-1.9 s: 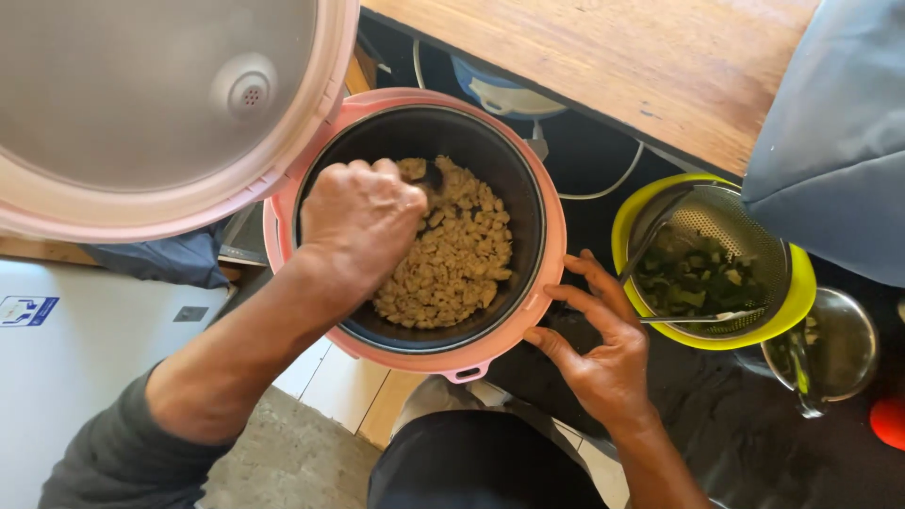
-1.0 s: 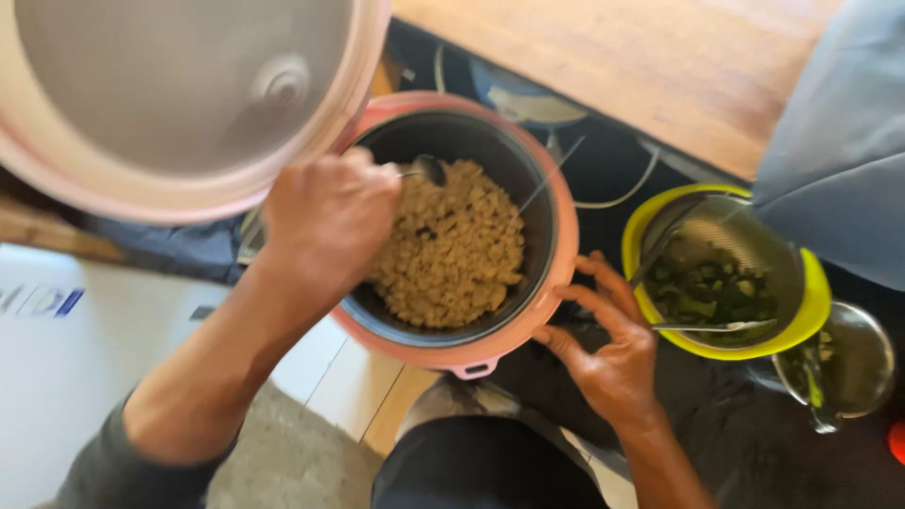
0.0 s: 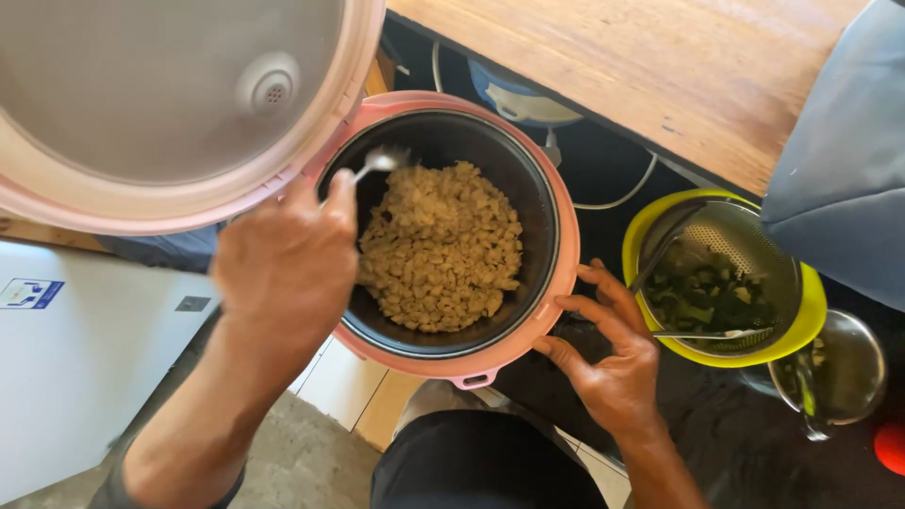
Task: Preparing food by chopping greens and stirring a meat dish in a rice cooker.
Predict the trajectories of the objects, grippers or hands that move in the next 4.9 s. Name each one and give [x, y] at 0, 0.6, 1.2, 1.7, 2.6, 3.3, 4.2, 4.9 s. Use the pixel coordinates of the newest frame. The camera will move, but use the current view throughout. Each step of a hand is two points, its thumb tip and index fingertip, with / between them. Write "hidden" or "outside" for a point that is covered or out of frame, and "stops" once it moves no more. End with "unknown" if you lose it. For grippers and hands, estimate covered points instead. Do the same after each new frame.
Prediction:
metal spoon: [368, 167] [379, 201] [380, 188] [435, 218] [405, 264] [395, 276] [420, 293] [418, 272]
left hand: [334, 218]/[343, 188] [333, 238]/[341, 219] [342, 220]/[344, 211] [400, 253]/[402, 247] [354, 274]/[352, 282] [354, 274]/[350, 285] [386, 289]/[382, 295] [376, 286]/[374, 287]

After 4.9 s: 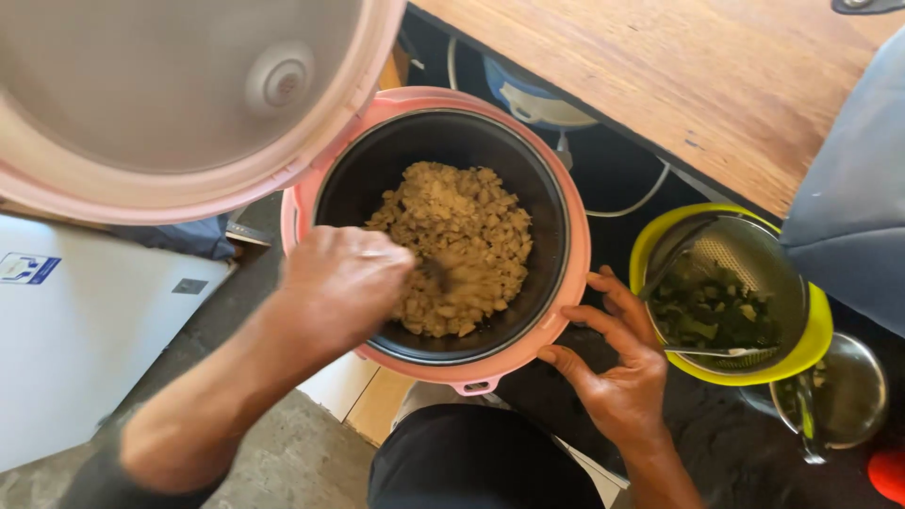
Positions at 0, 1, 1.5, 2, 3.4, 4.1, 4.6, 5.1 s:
metal spoon: [427, 269] [410, 195] [397, 203] [413, 206] [460, 255] [387, 185] [438, 231] [411, 218]
left hand: [384, 280]/[380, 281] [342, 246]/[345, 250] [352, 241]/[358, 231] [350, 248]/[354, 247] [415, 272]/[402, 282] [340, 209]/[335, 213] [394, 251]/[389, 257] [370, 264]/[376, 236]

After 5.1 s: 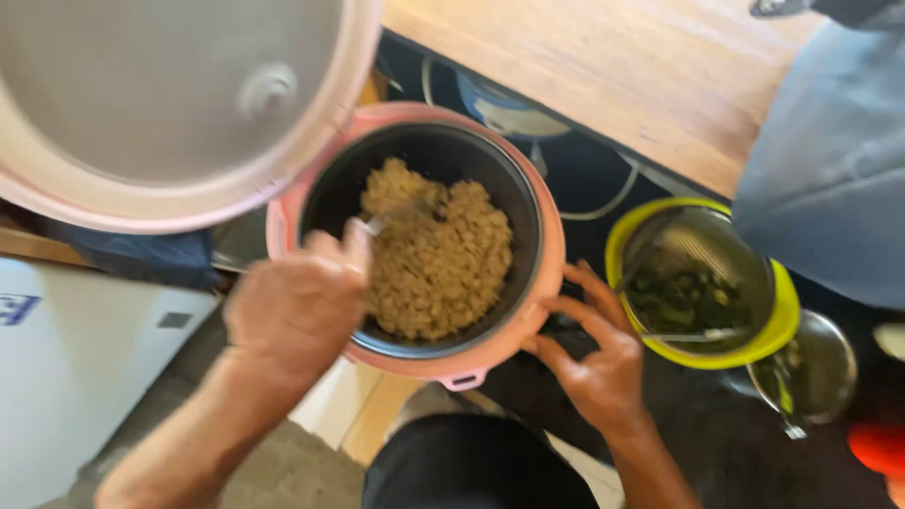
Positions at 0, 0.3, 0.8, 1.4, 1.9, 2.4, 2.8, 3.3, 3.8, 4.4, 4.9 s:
metal spoon: [393, 216] [421, 208] [387, 194] [382, 205] [412, 219] [375, 217] [360, 197] [373, 219] [379, 158] [353, 177] [382, 168]
left hand: [356, 262]/[360, 236] [373, 240]/[372, 225] [347, 247]/[357, 225] [347, 254]/[351, 245] [374, 241]/[371, 245] [348, 246]/[351, 237] [332, 232]/[335, 238] [339, 245]/[344, 256] [345, 188]/[346, 191] [331, 206]/[333, 209] [349, 197]/[350, 209]

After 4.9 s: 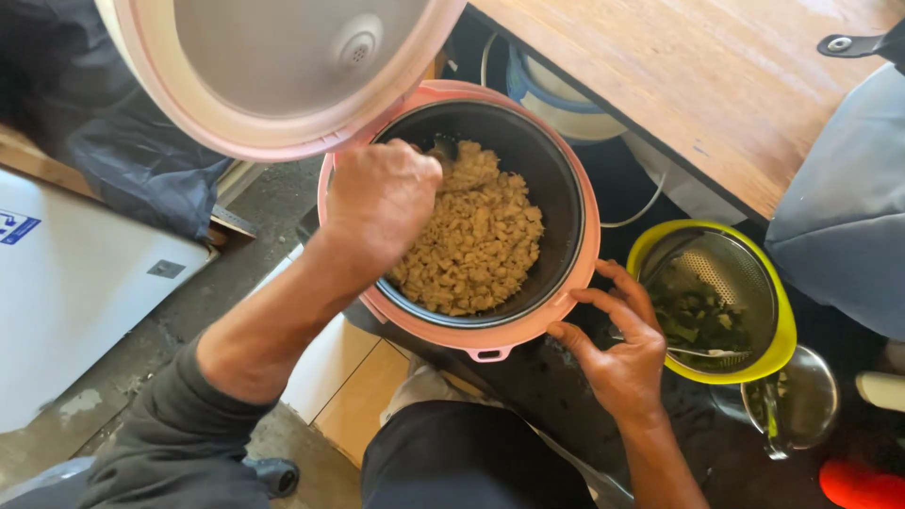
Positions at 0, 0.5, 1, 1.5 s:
metal spoon: [438, 153] [475, 150] [446, 154] [415, 157]
left hand: [403, 175]/[400, 187] [444, 173]/[443, 183] [401, 174]/[400, 186] [392, 192]/[390, 202]

